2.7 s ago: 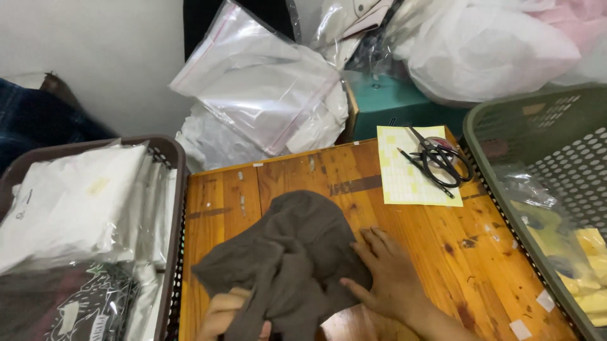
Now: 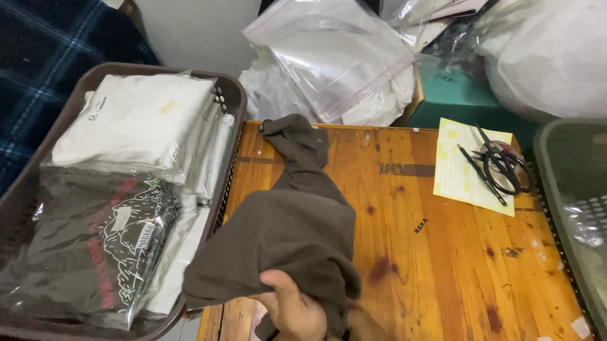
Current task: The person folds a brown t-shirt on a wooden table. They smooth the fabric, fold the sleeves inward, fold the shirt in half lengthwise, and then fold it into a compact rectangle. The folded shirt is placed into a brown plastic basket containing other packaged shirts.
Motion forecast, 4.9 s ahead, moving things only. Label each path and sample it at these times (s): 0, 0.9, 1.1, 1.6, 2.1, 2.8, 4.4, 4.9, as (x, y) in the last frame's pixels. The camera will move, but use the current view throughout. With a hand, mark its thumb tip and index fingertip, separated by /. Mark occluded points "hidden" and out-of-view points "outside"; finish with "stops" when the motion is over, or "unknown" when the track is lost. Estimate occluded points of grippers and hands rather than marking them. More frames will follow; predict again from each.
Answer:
brown t-shirt: (285, 237) (352, 227) (359, 229) (370, 220) (398, 266) (370, 240) (384, 235) (382, 249)
right hand: (313, 265)/(276, 269) (456, 227)/(476, 261) (438, 256)/(459, 267) (523, 238)/(511, 224) outside (437, 171)/(437, 163) outside unknown

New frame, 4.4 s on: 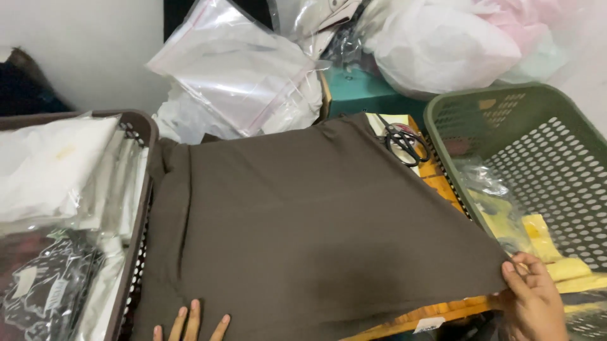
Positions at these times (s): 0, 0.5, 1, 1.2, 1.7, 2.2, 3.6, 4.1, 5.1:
brown t-shirt: (308, 232) (304, 246) (311, 244) (304, 237) (286, 188) (286, 173) (257, 176) (253, 170) (253, 170)
black scissors with tape roll: (402, 142) (402, 142) (402, 142) (402, 142) (402, 142) (398, 138) (399, 134) (397, 127) (360, 87)
small black thread snips: (384, 145) (384, 145) (384, 145) (384, 145) (384, 145) (384, 145) (384, 145) (381, 123) (371, 124)
left hand: (228, 338)/(226, 313) outside outside/(169, 320) (193, 315)/(175, 289) (338, 190)/(333, 170) (368, 184)/(360, 157) (377, 171)/(373, 147) (377, 170)/(373, 146) (379, 170)/(373, 137)

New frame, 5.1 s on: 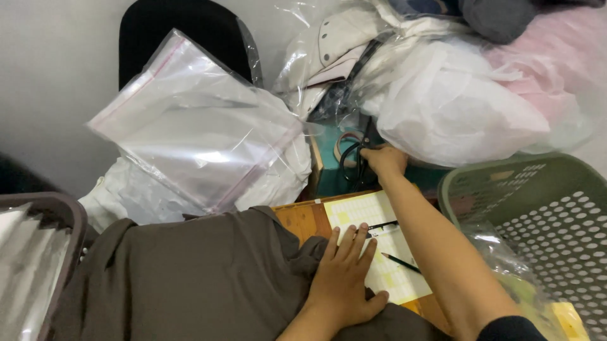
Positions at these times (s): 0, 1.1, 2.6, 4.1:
black scissors with tape roll: (356, 156) (348, 141) stops
yellow label sheet: (379, 246) (379, 246) (379, 246) (368, 225)
left hand: (390, 295)/(379, 239) (391, 294)/(378, 240) (385, 282)/(369, 251) (389, 286)/(371, 263)
right hand: (361, 151)/(372, 150) (373, 189)/(372, 175) (383, 195)/(399, 210) (389, 252)/(410, 216)

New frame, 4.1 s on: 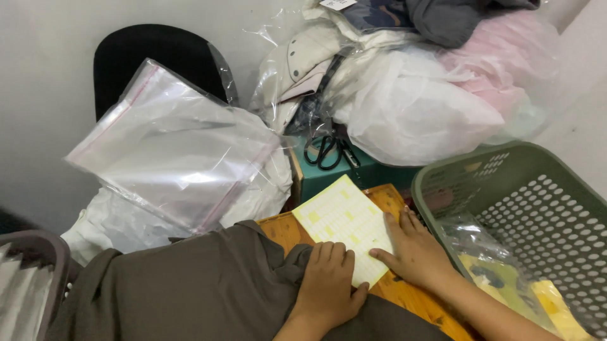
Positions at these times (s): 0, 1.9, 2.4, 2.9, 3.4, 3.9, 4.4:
brown t-shirt: (209, 294) (209, 294) (209, 294) (255, 327) (300, 292) (295, 319) outside
yellow label sheet: (345, 227) (191, 127) (191, 133) stops
right hand: (368, 251)/(385, 215) (219, 124)/(227, 120) (255, 155)/(253, 153) (318, 280)/(323, 276) (428, 140)/(438, 143) (419, 206)/(430, 177) outside

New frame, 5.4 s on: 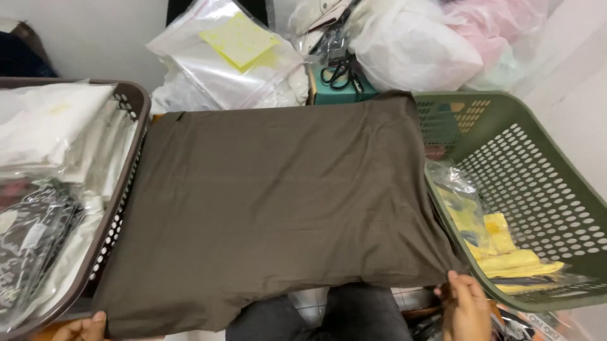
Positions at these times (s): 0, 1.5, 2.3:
brown t-shirt: (280, 204) (282, 170) (286, 164)
right hand: (454, 273)/(455, 284) (441, 187)/(446, 166) (353, 95)/(351, 94)

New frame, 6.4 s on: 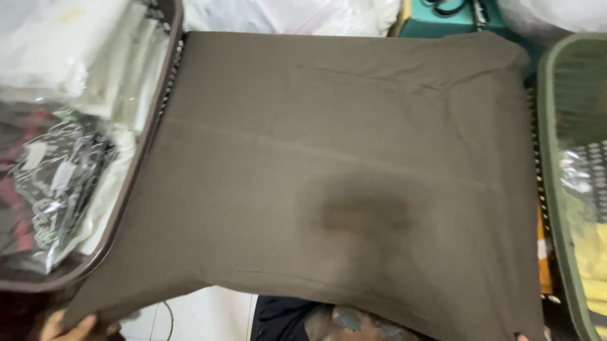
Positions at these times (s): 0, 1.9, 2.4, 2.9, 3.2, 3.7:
brown t-shirt: (332, 175) hidden (333, 133) (338, 131) stops
green plastic basket: (577, 180) (577, 180) (577, 180) (577, 180) outside outside

